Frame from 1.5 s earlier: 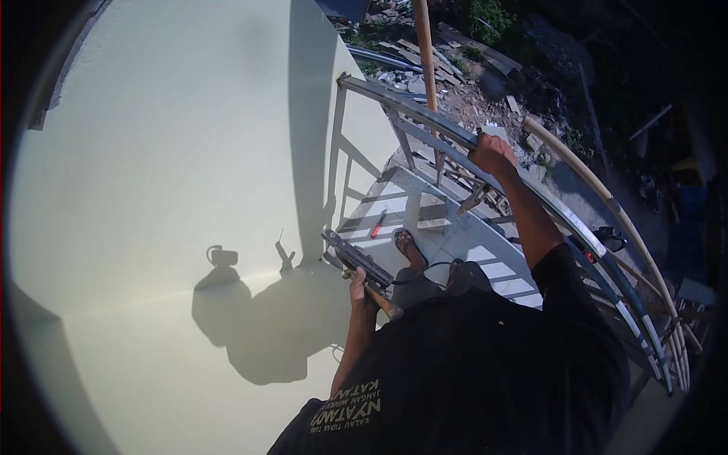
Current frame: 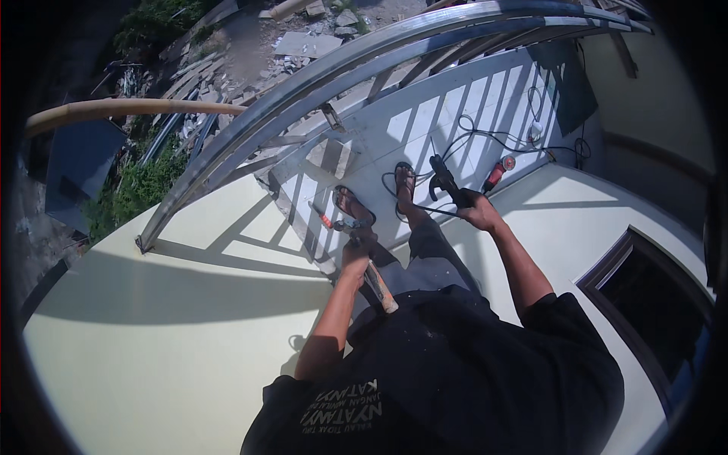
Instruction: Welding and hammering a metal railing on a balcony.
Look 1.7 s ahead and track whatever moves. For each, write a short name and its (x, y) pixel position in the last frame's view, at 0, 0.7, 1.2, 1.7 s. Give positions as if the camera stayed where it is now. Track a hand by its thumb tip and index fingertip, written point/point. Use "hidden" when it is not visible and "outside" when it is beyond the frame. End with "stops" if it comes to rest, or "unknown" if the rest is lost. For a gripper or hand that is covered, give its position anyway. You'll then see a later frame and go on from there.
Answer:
hammer with wooden handle: (366, 263) (382, 154) (379, 135) (380, 138)
black welding electrode holder with cable: (449, 185) (454, 125) (439, 117) (439, 118)
left hand: (374, 239)/(374, 243) (387, 158)/(379, 156) (381, 140)/(375, 138) (383, 142)/(373, 137)
right hand: (457, 212)/(458, 201) (450, 138)/(456, 139) (442, 131)/(446, 126) (440, 131)/(450, 122)

